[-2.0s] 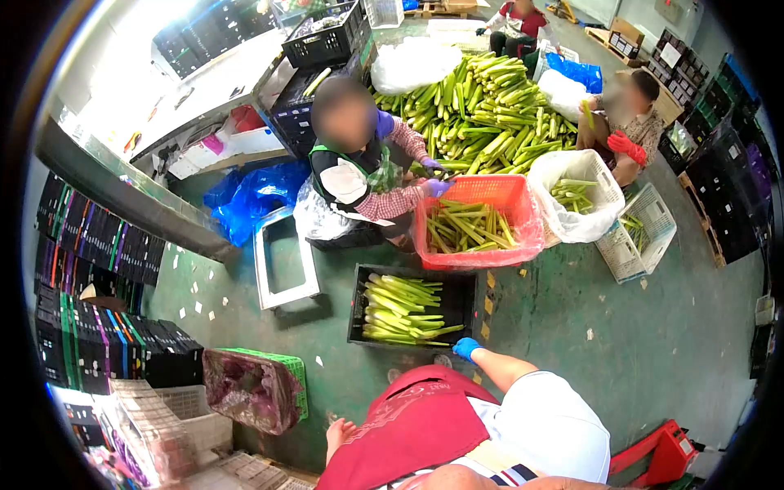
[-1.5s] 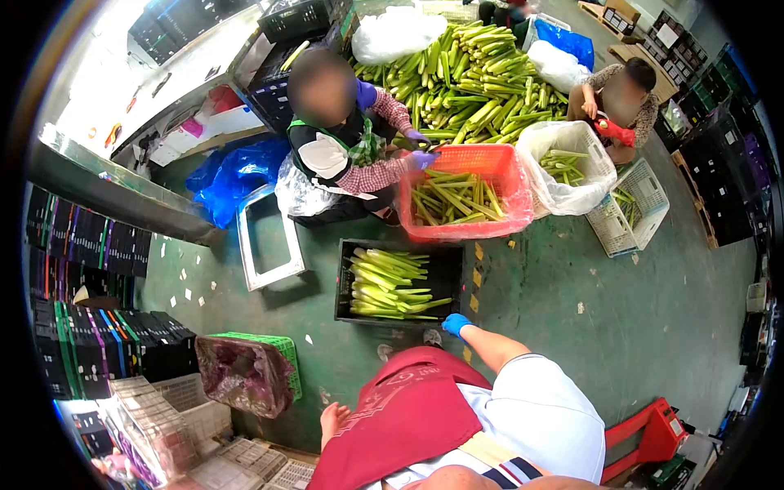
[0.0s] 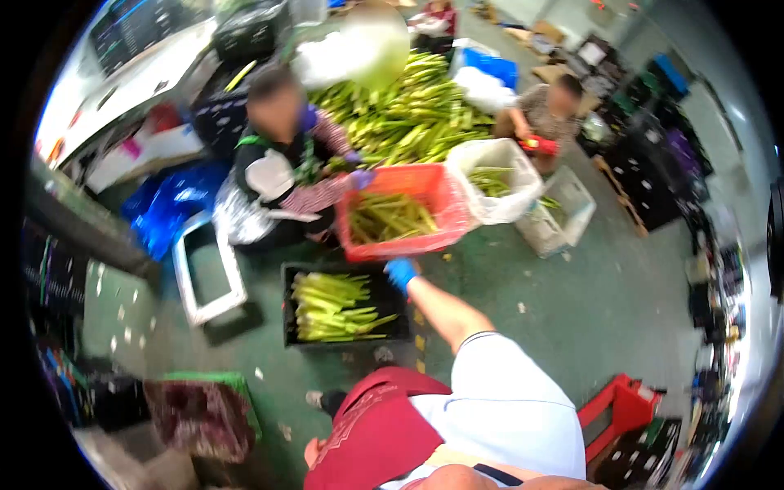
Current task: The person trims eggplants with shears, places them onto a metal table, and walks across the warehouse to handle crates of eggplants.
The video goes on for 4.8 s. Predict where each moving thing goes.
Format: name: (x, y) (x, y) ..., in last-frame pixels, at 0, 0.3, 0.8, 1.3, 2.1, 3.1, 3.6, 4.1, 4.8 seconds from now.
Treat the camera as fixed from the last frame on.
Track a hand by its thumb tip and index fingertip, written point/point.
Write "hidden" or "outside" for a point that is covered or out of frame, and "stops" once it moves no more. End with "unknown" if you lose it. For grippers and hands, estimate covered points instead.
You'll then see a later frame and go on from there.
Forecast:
left hand: (318, 440)/(322, 439) (272, 435)/(276, 433) (252, 412)/(258, 416) (226, 414)/(234, 419) (221, 395)/(230, 402) (170, 410)/(177, 422) (181, 426)/(183, 428) (154, 403)/(156, 407) (143, 367)/(146, 370)
right hand: (386, 270)/(385, 273) (352, 363)/(354, 366) (158, 372)/(160, 375) (152, 470)/(158, 472) (186, 487)/(190, 489) (147, 473)/(151, 473) (139, 449)/(141, 447) (208, 376)/(215, 377) (260, 320)/(264, 320)

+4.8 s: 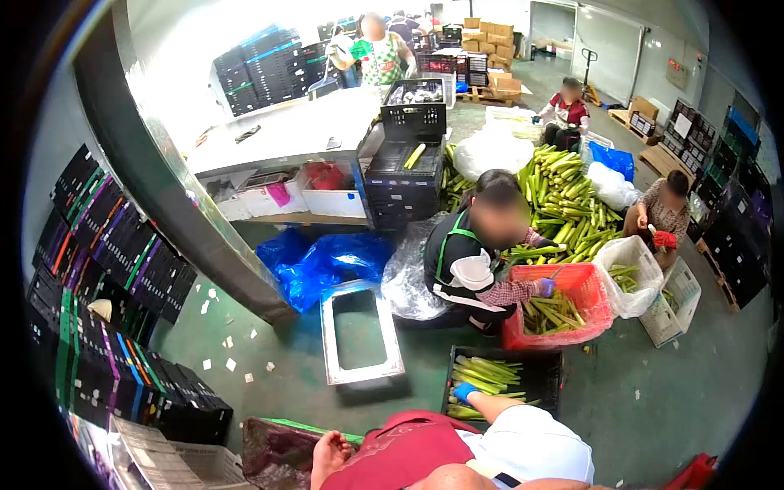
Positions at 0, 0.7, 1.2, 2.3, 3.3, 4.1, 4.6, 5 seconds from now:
left hand: (332, 432)/(336, 436) (312, 433)/(317, 435) (280, 430)/(285, 430) (210, 433)/(210, 431) (202, 431)/(203, 430) (208, 488)/(208, 487) outside (214, 479)/(213, 478)
right hand: (453, 397)/(455, 397) (438, 386)/(438, 387) (402, 382)/(401, 381) (224, 369)/(228, 368) (192, 361)/(194, 358) (120, 445)/(119, 447) (132, 452)/(133, 457) (136, 454)/(138, 460)

